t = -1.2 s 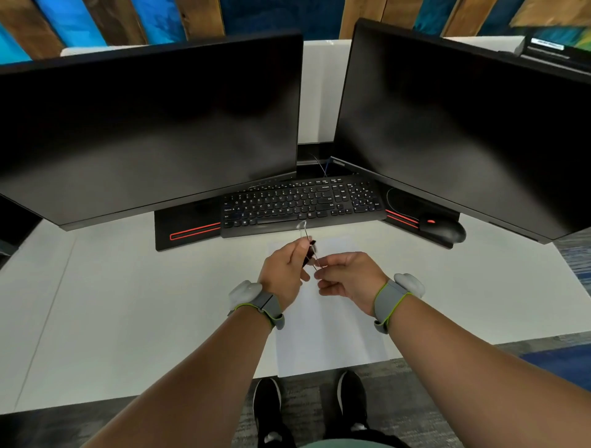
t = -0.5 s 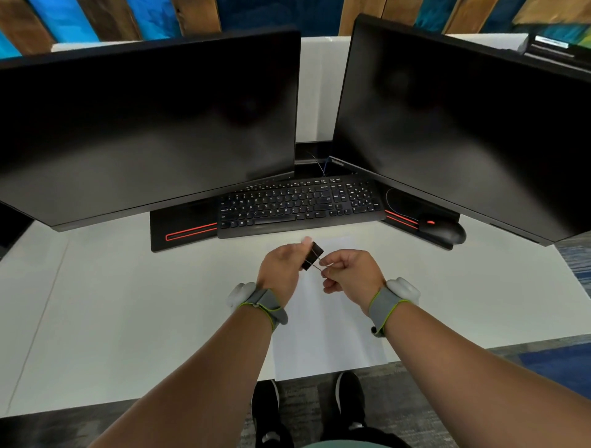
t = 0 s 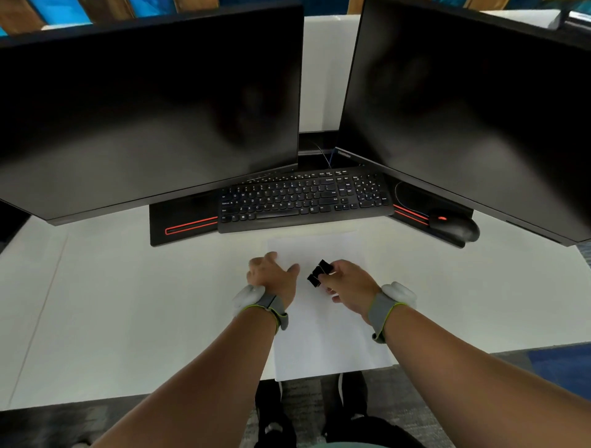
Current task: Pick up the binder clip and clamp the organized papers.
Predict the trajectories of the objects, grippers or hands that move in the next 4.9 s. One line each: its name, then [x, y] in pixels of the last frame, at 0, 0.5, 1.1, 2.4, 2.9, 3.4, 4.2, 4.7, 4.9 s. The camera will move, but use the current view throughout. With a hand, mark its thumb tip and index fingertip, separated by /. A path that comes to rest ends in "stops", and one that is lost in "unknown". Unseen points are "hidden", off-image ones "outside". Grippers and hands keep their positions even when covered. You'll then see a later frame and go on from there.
black binder clip: [320, 272] [327, 271] [360, 262] [389, 206] [332, 157] [301, 174] [304, 154] [305, 185] [311, 190]
stack of white papers: [328, 307] [327, 303] [326, 291] [326, 231] [322, 233] [312, 242] [319, 235] [322, 238] [323, 241]
left hand: [296, 266]/[279, 259] [300, 258]/[283, 276] [288, 247]/[282, 248] [283, 188]/[285, 182] [283, 190]/[285, 194] [282, 183]/[283, 187] [283, 187]/[287, 184] [283, 191]/[287, 190] [284, 194]/[288, 196]
right hand: [319, 276]/[323, 277] [328, 273]/[329, 274] [364, 261]/[363, 260] [397, 203]/[390, 198] [328, 166]/[318, 141] [283, 185]/[280, 157] [286, 170]/[299, 126] [299, 177]/[295, 155] [304, 188]/[301, 165]

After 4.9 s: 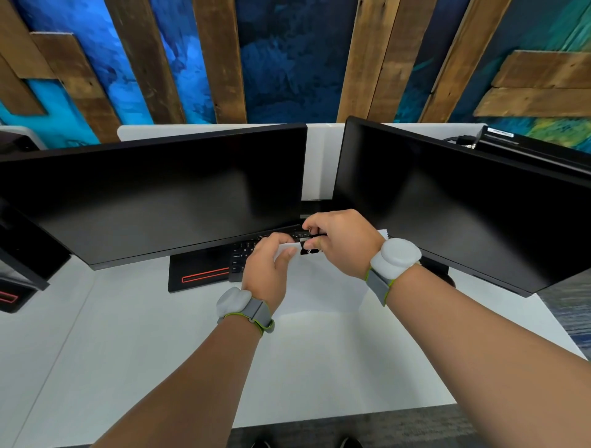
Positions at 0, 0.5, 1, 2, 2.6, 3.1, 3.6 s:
black binder clip: [310, 244] [311, 245] [312, 248] [318, 249] [292, 227] [300, 288] [294, 283]
stack of white papers: [319, 281] [320, 286] [320, 283] [326, 282] [314, 290] [320, 345] [314, 340]
left hand: [290, 245]/[293, 247] [290, 246]/[293, 248] [289, 248]/[294, 248] [297, 268]/[294, 259] [283, 259]/[272, 252] [293, 326]/[262, 301] [291, 337]/[273, 316]
right hand: [305, 240]/[303, 224] [303, 240]/[304, 210] [308, 228]/[301, 214] [320, 262]/[317, 244] [343, 291]/[342, 280] [346, 338]/[352, 330] [341, 336]/[345, 315]

